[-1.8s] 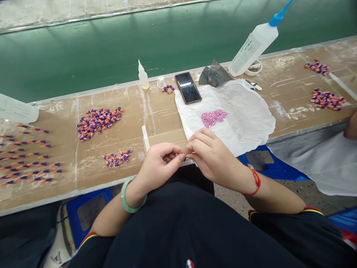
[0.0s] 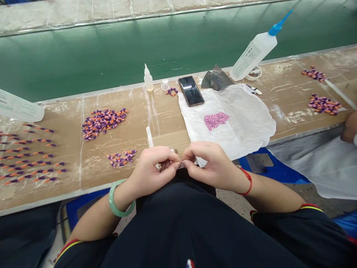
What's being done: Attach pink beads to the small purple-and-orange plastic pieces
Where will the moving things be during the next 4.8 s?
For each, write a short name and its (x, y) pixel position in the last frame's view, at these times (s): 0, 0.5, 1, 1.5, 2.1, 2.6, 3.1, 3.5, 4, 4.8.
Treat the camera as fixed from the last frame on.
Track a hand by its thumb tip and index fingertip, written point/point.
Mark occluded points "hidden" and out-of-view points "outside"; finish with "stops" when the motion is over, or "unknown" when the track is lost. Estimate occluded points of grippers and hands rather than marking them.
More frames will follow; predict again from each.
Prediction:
small purple-and-orange plastic piece: (181, 165) (166, 162) (158, 165) (158, 163) (159, 167) (160, 168) (160, 166) (160, 166) (162, 164) (135, 156)
left hand: (177, 161)/(177, 170) (166, 161)/(165, 162) (161, 166)/(158, 168) (161, 164)/(158, 165) (160, 172)/(156, 168) (160, 173)/(156, 169) (161, 171)/(157, 168) (161, 171)/(158, 169) (163, 169)/(161, 167) (135, 156)/(137, 157)
right hand: (187, 161)/(189, 168) (181, 155)/(184, 162) (177, 151)/(178, 155) (174, 152)/(177, 156) (167, 165)/(169, 171) (167, 167)/(167, 174) (167, 166)/(168, 173) (165, 166)/(167, 174) (167, 164)/(168, 171) (198, 142)/(194, 146)

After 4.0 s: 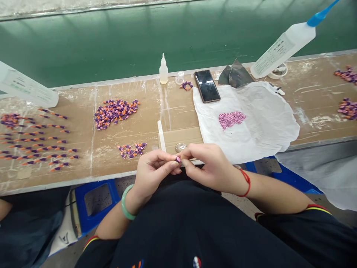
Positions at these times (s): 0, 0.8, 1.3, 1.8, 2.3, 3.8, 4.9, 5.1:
small purple-and-orange plastic piece: (178, 159) (146, 149) hidden hidden hidden hidden hidden hidden
small purple-and-orange plastic piece: hidden hidden (114, 120) (126, 124) (158, 142) (209, 150) (201, 165) (200, 166)
left hand: (180, 164)/(177, 162) (146, 149)/(147, 150) (116, 125)/(116, 123) (133, 127)/(129, 127) (163, 146)/(156, 142) (212, 149)/(209, 151) (206, 161)/(200, 166) (209, 161)/(200, 166)
right hand: (183, 160)/(184, 167) (215, 140)/(210, 144) (223, 137)/(217, 141) (251, 127)/(245, 127) (227, 132)/(225, 134) (211, 145)/(210, 149) (208, 157)/(211, 163) (208, 156)/(211, 163)

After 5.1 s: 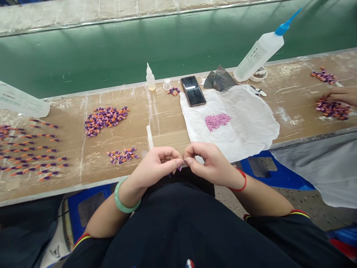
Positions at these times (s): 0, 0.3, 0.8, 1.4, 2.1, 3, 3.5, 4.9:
small purple-and-orange plastic piece: (180, 168) (178, 167) (176, 161) (174, 154) (154, 163) (158, 165) stops
left hand: (187, 163)/(180, 168) (186, 161)/(177, 167) (174, 157)/(175, 167) (171, 157)/(172, 162) (158, 166)/(154, 166) (159, 167)/(156, 167) (162, 171)/(157, 169) (160, 169)/(157, 170)
right hand: (188, 158)/(189, 165) (187, 161)/(183, 170) (182, 160)/(183, 163) (180, 157)/(182, 159) (174, 151)/(176, 155) (167, 157)/(172, 161) (166, 165)/(170, 170) (164, 169)/(165, 176)

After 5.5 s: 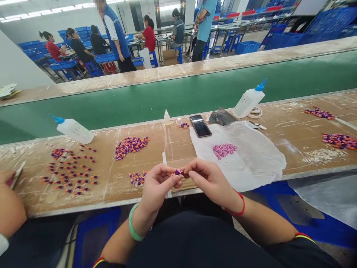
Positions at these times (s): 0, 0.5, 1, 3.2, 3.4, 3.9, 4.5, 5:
small purple-and-orange plastic piece: hidden hidden (123, 156) hidden (169, 180) stops
left hand: (180, 176)/(175, 175) (130, 165)/(131, 165) (127, 160)/(124, 158) unknown
right hand: (189, 172)/(186, 177) (214, 165)/(213, 167) (220, 162)/(218, 165) (221, 153)/(223, 150) (226, 154)/(227, 151) (217, 156)/(218, 153) (221, 161)/(219, 162) (217, 160)/(221, 162)

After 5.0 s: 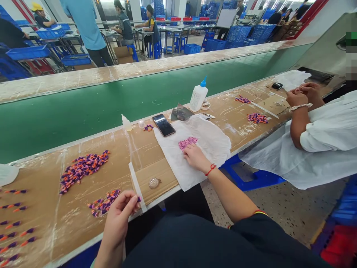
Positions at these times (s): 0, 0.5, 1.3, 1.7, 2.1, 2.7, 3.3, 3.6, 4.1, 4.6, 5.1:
small purple-and-orange plastic piece: (138, 199) (169, 182) (160, 188) (156, 192) (152, 196) (156, 200) (154, 206) (155, 208) (156, 201) (146, 197) (133, 202)
left hand: (141, 195)/(138, 201) (171, 178)/(170, 167) (158, 185)/(161, 183) (157, 185)/(158, 187) (151, 190)/(151, 197) (156, 198)/(152, 206) (159, 197)/(153, 205) (159, 200)/(153, 208) (152, 197)/(155, 209) (144, 193)/(145, 200) (135, 202)/(133, 203)
right hand: (183, 156)/(186, 158) (169, 167)/(172, 171) (164, 178)/(162, 181) (155, 181)/(156, 181) (153, 186)/(153, 187) (160, 193)/(164, 199) (160, 192)/(163, 202) (162, 197)/(161, 208) (158, 194)/(162, 202) (153, 189)/(157, 194) (153, 182)/(160, 182)

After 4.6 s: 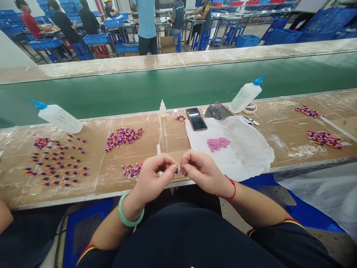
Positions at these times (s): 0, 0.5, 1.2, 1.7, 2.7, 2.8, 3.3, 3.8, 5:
small purple-and-orange plastic piece: (177, 170) (160, 173) (161, 171) (165, 175) (168, 175) (168, 175) (169, 175) (165, 172) (143, 178)
left hand: (177, 166)/(175, 172) (163, 173)/(159, 174) (161, 172)/(159, 173) (166, 178)/(163, 176) (168, 179)/(166, 176) (169, 179)/(166, 176) (170, 178)/(167, 177) (165, 172)/(162, 174) (120, 150)/(119, 151)
right hand: (184, 166)/(187, 172) (177, 165)/(183, 168) (172, 168)/(177, 170) (171, 176)/(174, 179) (174, 176)/(176, 181) (174, 176)/(176, 181) (173, 176)/(175, 181) (193, 154)/(190, 156) (157, 190)/(149, 194)

